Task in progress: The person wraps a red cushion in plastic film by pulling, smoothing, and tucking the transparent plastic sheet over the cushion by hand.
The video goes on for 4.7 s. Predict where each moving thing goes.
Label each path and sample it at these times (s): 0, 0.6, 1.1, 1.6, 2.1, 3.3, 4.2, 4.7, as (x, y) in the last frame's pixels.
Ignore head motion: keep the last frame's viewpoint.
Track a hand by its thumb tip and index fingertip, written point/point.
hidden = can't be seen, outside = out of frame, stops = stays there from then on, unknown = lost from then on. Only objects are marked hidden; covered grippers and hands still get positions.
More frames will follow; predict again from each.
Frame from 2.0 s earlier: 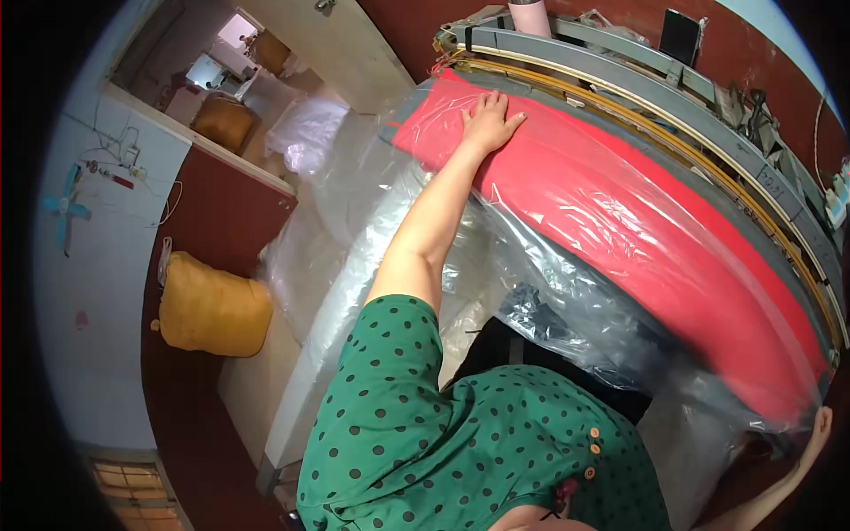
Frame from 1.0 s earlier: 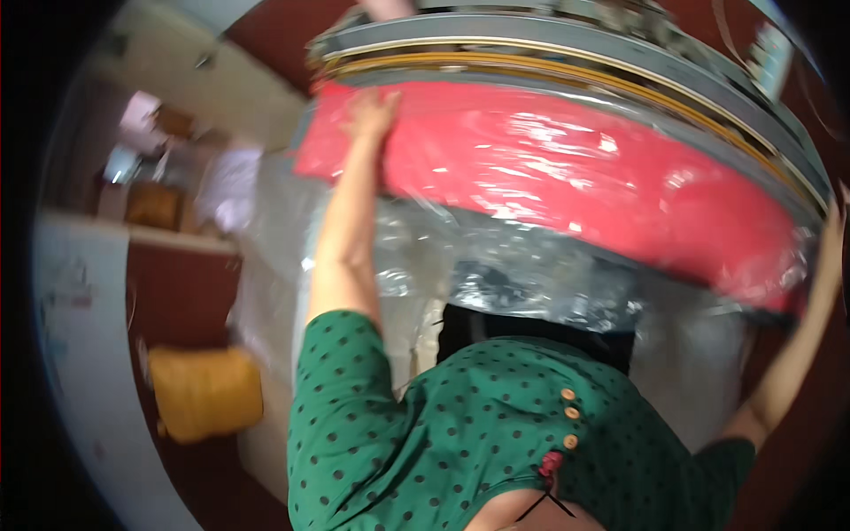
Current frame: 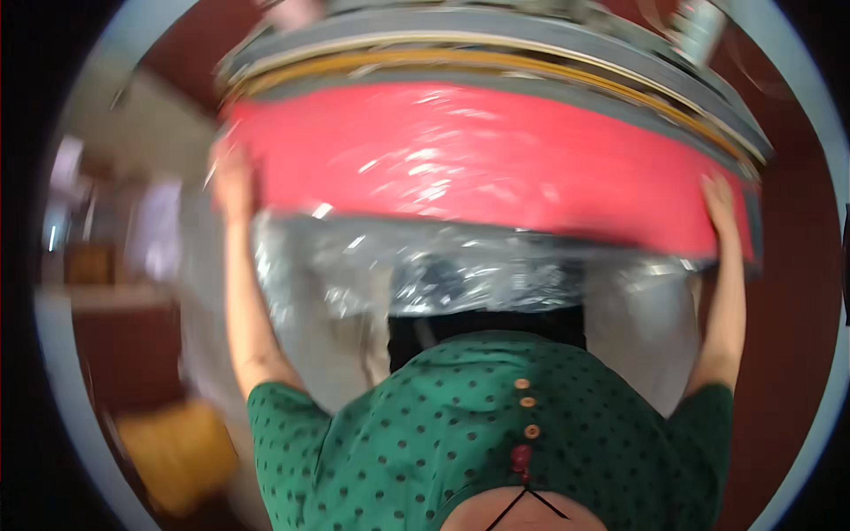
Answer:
transparent plastic sheet: (465, 226) (371, 247) (366, 253) (351, 326) (473, 264) (494, 269) (558, 253) (539, 228)
left hand: (242, 168)/(228, 153) (285, 441)/(282, 450) (282, 497)/(282, 495) (287, 229)/(293, 166) (216, 91)/(221, 92) (269, 126)/(266, 140) (334, 118)/(328, 132) (336, 121)/(328, 135)
right hand: (697, 177)/(707, 163) (709, 139)/(715, 129) (685, 122)/(690, 107) (343, 281)/(315, 211) (660, 276)/(659, 256) (605, 304)/(609, 296) (694, 263)/(703, 250) (692, 237)/(694, 221)

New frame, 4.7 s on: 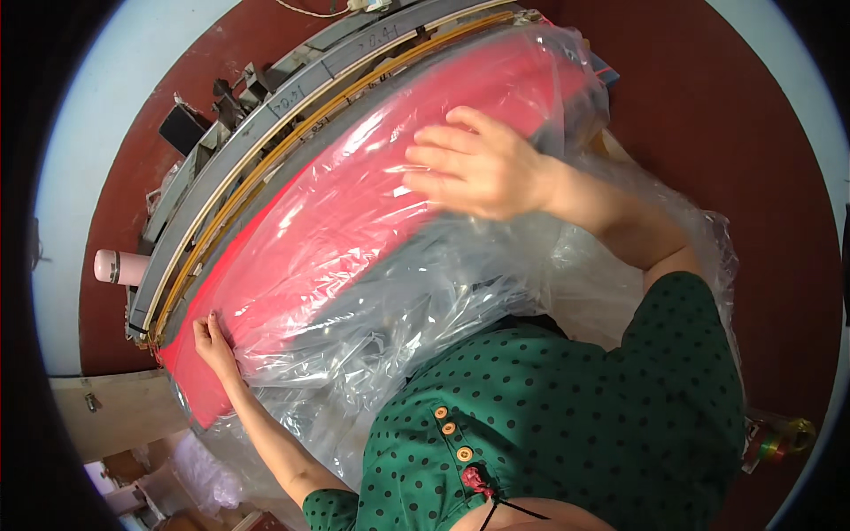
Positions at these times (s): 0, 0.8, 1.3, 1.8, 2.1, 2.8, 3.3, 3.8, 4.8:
transparent plastic sheet: (405, 246) (415, 239) (417, 240) (404, 249) (372, 294) (410, 250) (404, 251) (420, 252) (343, 308)
left hand: (210, 312)/(214, 324) (181, 345)/(189, 345) (180, 345)/(190, 347) (180, 349)/(186, 346) (239, 373)/(232, 354) (203, 434)/(204, 431) (191, 448)/(194, 450) (203, 456)/(209, 459) (229, 369)/(210, 358)
right hand: (462, 153)/(449, 140) (519, 80)/(542, 68) (499, 63)/(528, 64) (501, 70)/(514, 71) (529, 51)/(528, 49) (521, 48)/(523, 39) (545, 38)/(545, 36) (523, 69)/(539, 66) (583, 45)/(591, 46)

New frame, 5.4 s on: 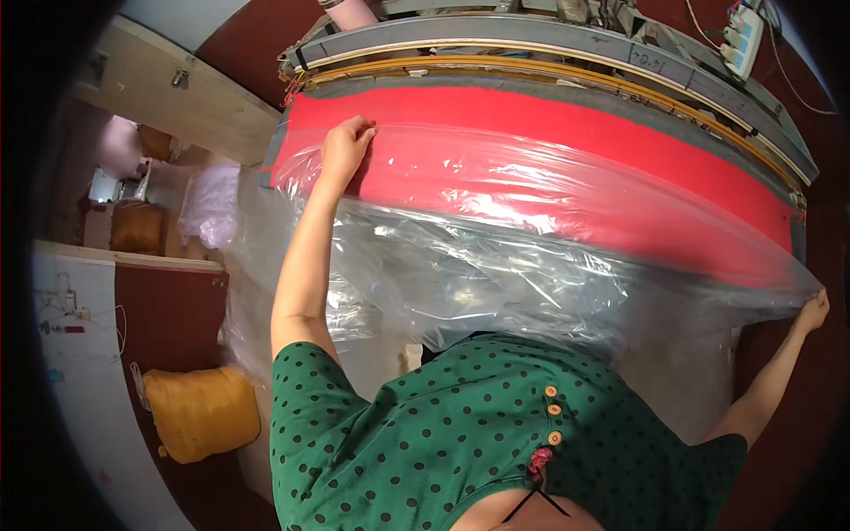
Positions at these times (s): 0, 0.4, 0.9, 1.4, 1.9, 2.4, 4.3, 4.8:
transparent plastic sheet: (525, 246) (582, 228) (587, 208) (564, 221) (474, 233) (547, 262) (655, 290) (540, 260)
left hand: (375, 128)/(369, 123) (325, 94)/(329, 102) (322, 79)/(326, 88) (328, 88)/(332, 85) (309, 160)/(312, 152) (390, 286)/(394, 281) (743, 292)/(747, 290) (202, 214)/(200, 209)
right hand: (822, 288)/(820, 292) (805, 211)/(805, 215) (795, 186)/(794, 191) (800, 188)/(796, 191) (577, 81)/(578, 48) (739, 184)/(739, 186) (792, 230)/(791, 232) (791, 226)/(792, 230)

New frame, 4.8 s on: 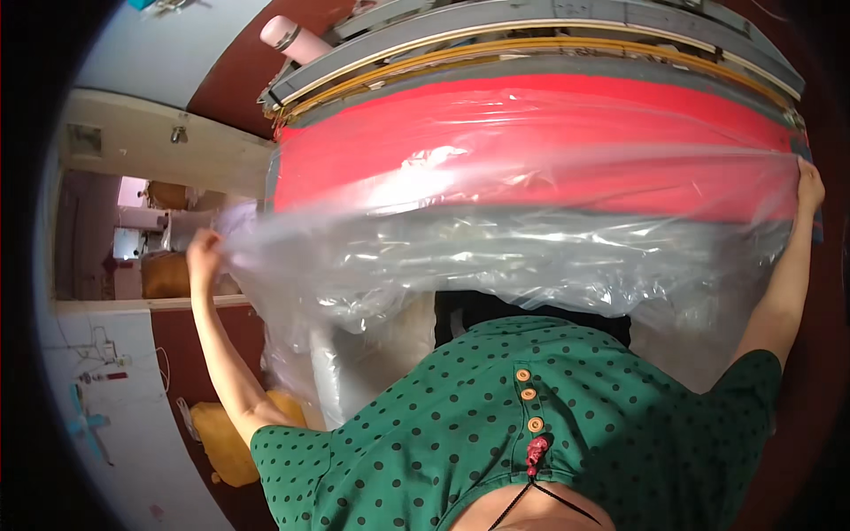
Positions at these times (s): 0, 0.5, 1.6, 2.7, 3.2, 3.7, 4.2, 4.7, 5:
transparent plastic sheet: (511, 232) (512, 209) (549, 196) (577, 184) (487, 180) (485, 227) (510, 246) (521, 231) (599, 230)
left hand: (220, 244)/(218, 240) (344, 170)/(330, 148) (366, 100)/(364, 101) (323, 98)/(326, 98) (312, 147)/(315, 143) (331, 232)/(337, 226) (279, 210)/(284, 209) (306, 144)/(297, 137) (409, 76)/(412, 70)
right hand: (800, 157)/(802, 161) (813, 177)/(815, 183) unknown

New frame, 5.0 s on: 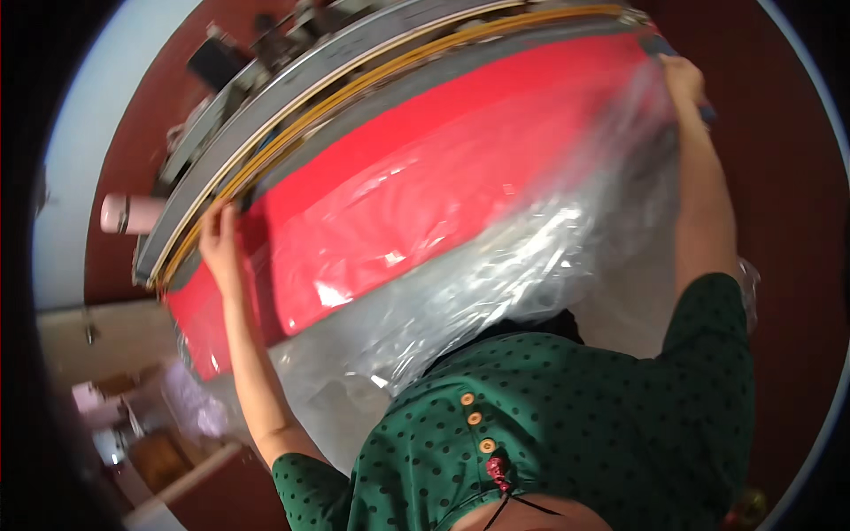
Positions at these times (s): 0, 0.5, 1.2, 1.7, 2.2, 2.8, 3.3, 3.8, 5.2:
transparent plastic sheet: (478, 252) (542, 233) (416, 282) (424, 288) (421, 275) (437, 266) (441, 270) (412, 235) (389, 270)
left hand: (229, 209)/(229, 200) (625, 126)/(611, 120) (236, 356)/(219, 339) (240, 357)/(232, 353) (274, 362)/(266, 362) (292, 308)/(264, 292) (262, 287)/(253, 292) (183, 284)/(191, 285) (197, 298)/(201, 295)
right hand: (662, 57)/(669, 60) (662, 57)/(668, 62) (660, 56)/(667, 58) (662, 54)/(671, 57) (662, 55)/(671, 60) (668, 55)/(678, 58) (719, 62)/(717, 64) (655, 14)/(657, 25) (688, 39)/(696, 34)

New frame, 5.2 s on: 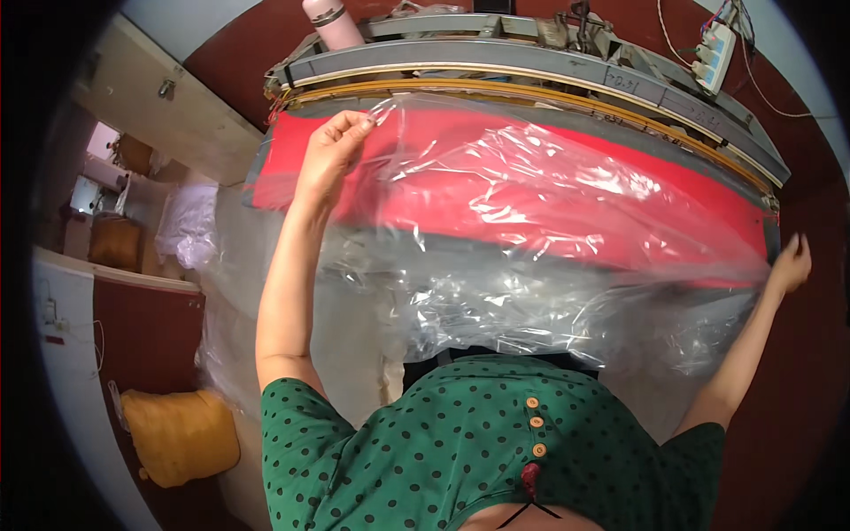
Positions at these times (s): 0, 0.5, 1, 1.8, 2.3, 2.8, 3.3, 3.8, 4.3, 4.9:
transparent plastic sheet: (538, 239) (461, 292) (475, 286) (457, 257) (540, 272) (627, 298) (587, 301) (492, 258) (515, 238) (508, 239)
left hand: (368, 124)/(371, 126) (375, 186)/(372, 184) (434, 235)/(428, 228) (287, 156)/(270, 144) (345, 89)/(343, 94) (716, 277)/(710, 262) (473, 338)/(491, 324) (336, 208)/(332, 175) (375, 111)/(361, 92) (357, 128)/(348, 129)
right hand: (794, 232)/(801, 233) (412, 170)/(411, 168) (537, 140)/(526, 132) (768, 238)/(769, 243) (766, 226)/(766, 222) (768, 222)/(762, 226) (765, 223)/(764, 218) (768, 228)/(767, 228) (770, 231)/(769, 233) (778, 239)/(774, 240)

